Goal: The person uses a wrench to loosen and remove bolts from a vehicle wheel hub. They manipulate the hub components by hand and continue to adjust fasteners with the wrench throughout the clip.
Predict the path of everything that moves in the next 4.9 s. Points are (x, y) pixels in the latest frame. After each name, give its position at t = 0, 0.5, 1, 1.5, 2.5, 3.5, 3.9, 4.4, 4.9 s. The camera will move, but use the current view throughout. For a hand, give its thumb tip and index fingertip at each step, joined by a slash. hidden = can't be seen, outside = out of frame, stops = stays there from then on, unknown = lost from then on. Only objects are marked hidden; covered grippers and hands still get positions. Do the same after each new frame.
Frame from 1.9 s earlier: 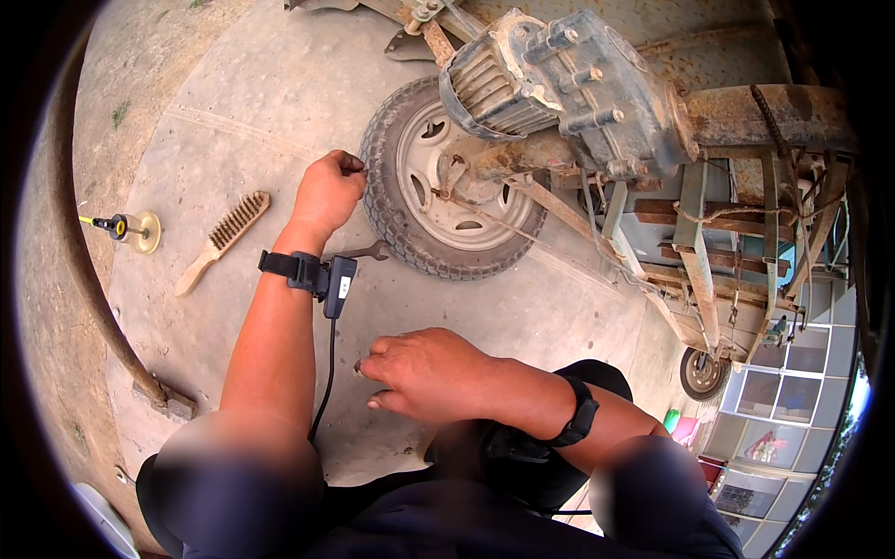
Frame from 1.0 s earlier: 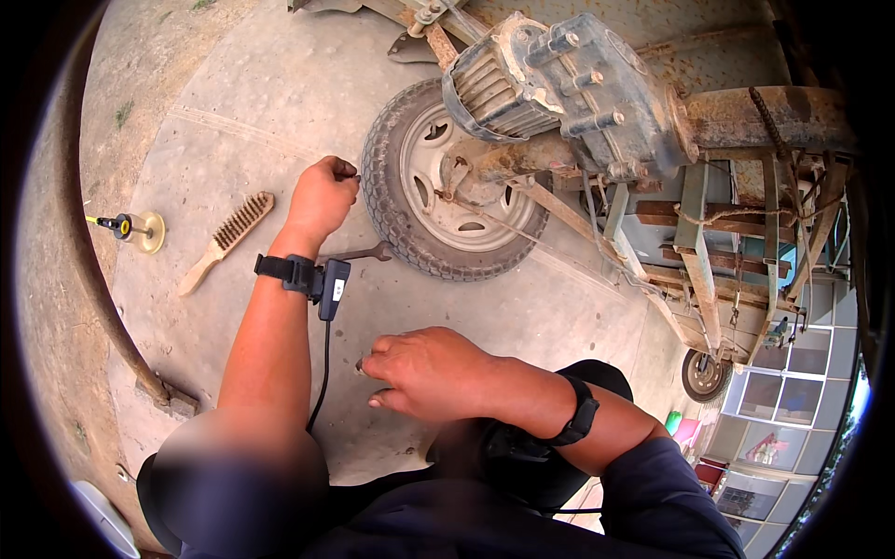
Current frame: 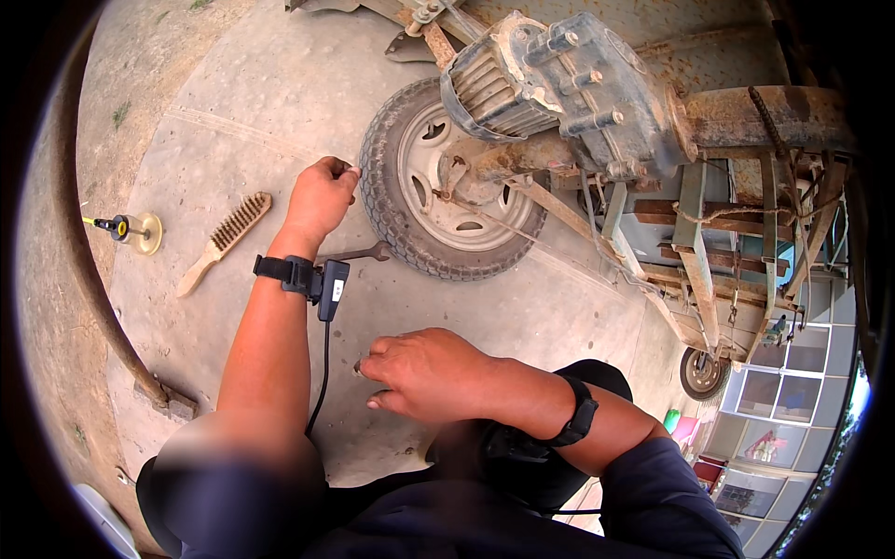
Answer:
silver ring wrench: hidden hidden hidden hidden hidden (236, 511) (236, 511) (238, 512) (209, 506)
small dark nut: (354, 168) (356, 168) (358, 179) (356, 183) hidden (260, 234) stops
left hand: (356, 168)/(352, 177) (356, 163)/(353, 175) (356, 178)/(357, 178) (349, 187)/(353, 179) (251, 226)/(256, 218) unknown
right hand: (377, 402)/(385, 378) (377, 402)/(386, 378) (378, 402)/(386, 378) (381, 399)/(387, 375) (381, 394)/(392, 368) (236, 253)/(238, 218) (161, 219)/(185, 168) (178, 229)/(203, 194) (203, 243)/(218, 221)

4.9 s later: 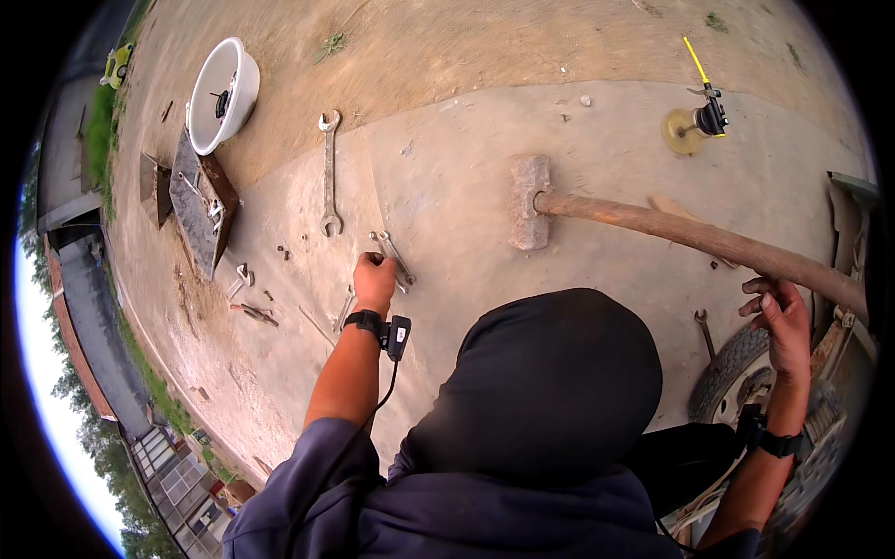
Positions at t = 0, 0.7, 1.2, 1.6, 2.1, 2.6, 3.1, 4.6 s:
silver ring wrench: (390, 264) (432, 248) (828, 427) (785, 394) (745, 390) (752, 385) stops
small open-end wrench: (399, 257) (414, 242) (807, 405) (775, 387) (730, 406) (737, 405) (738, 403) (738, 397)
left hand: (388, 260)/(383, 261) (411, 238)/(408, 235) (786, 400)/(804, 378) (776, 382)/(779, 370) (737, 371)/(736, 365) (746, 367)/(744, 361) (744, 363)/(742, 357) (750, 363)/(750, 356)
right hand: (766, 296)/(759, 275) (738, 339)/(734, 330) (778, 409)/(775, 372) (785, 381)/(778, 372) (744, 397)/(738, 395) (742, 401)/(741, 392) (746, 400)/(746, 390) (733, 396)/(734, 390)

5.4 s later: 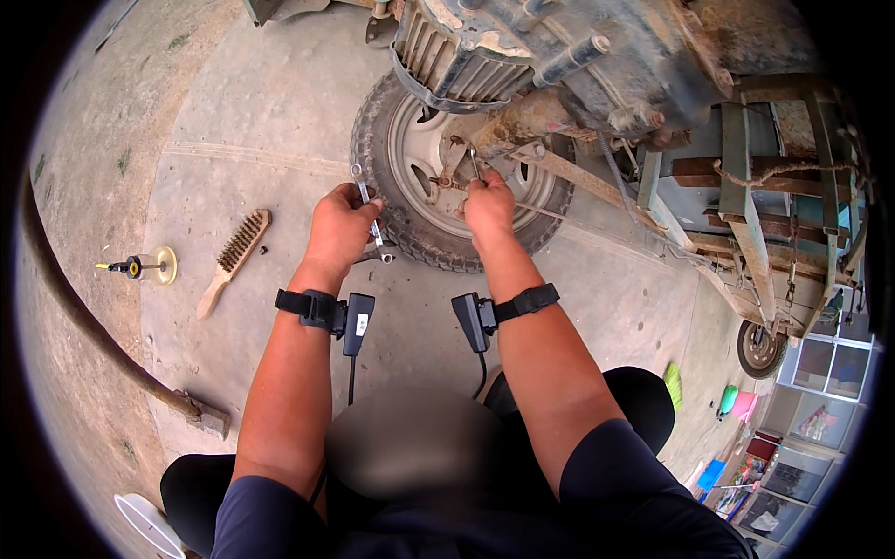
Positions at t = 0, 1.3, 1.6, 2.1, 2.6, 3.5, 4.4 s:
silver ring wrench: (371, 214) (461, 231) (462, 226) (412, 225) (400, 196) (398, 182) (407, 168)
small open-end wrench: (478, 173) (467, 187) (467, 183) stops
left hand: (380, 201)/(376, 197) (466, 216)/(466, 215) (470, 211)/(469, 210) (421, 213)/(420, 212) (404, 193)/(399, 186) (409, 183)/(401, 173) (412, 170)/(401, 165)
right hand: (473, 180)/(472, 174) (460, 171)/(470, 174) stops

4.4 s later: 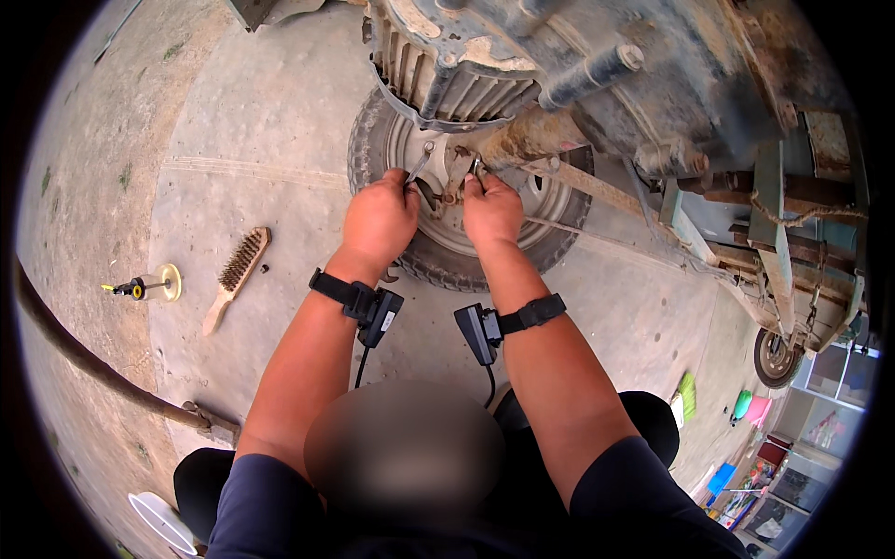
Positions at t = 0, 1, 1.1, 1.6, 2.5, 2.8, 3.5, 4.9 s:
silver ring wrench: (408, 182) (424, 176) (423, 176) (427, 174) (427, 177) (431, 175) (431, 176) (448, 176)
left hand: (413, 185)/(403, 179) (427, 183)/(421, 182) (428, 183)/(421, 180) (430, 182)/(423, 179) (427, 182)/(423, 175) (428, 183)/(424, 177) (430, 184)/(425, 179) (449, 169)/(439, 164)

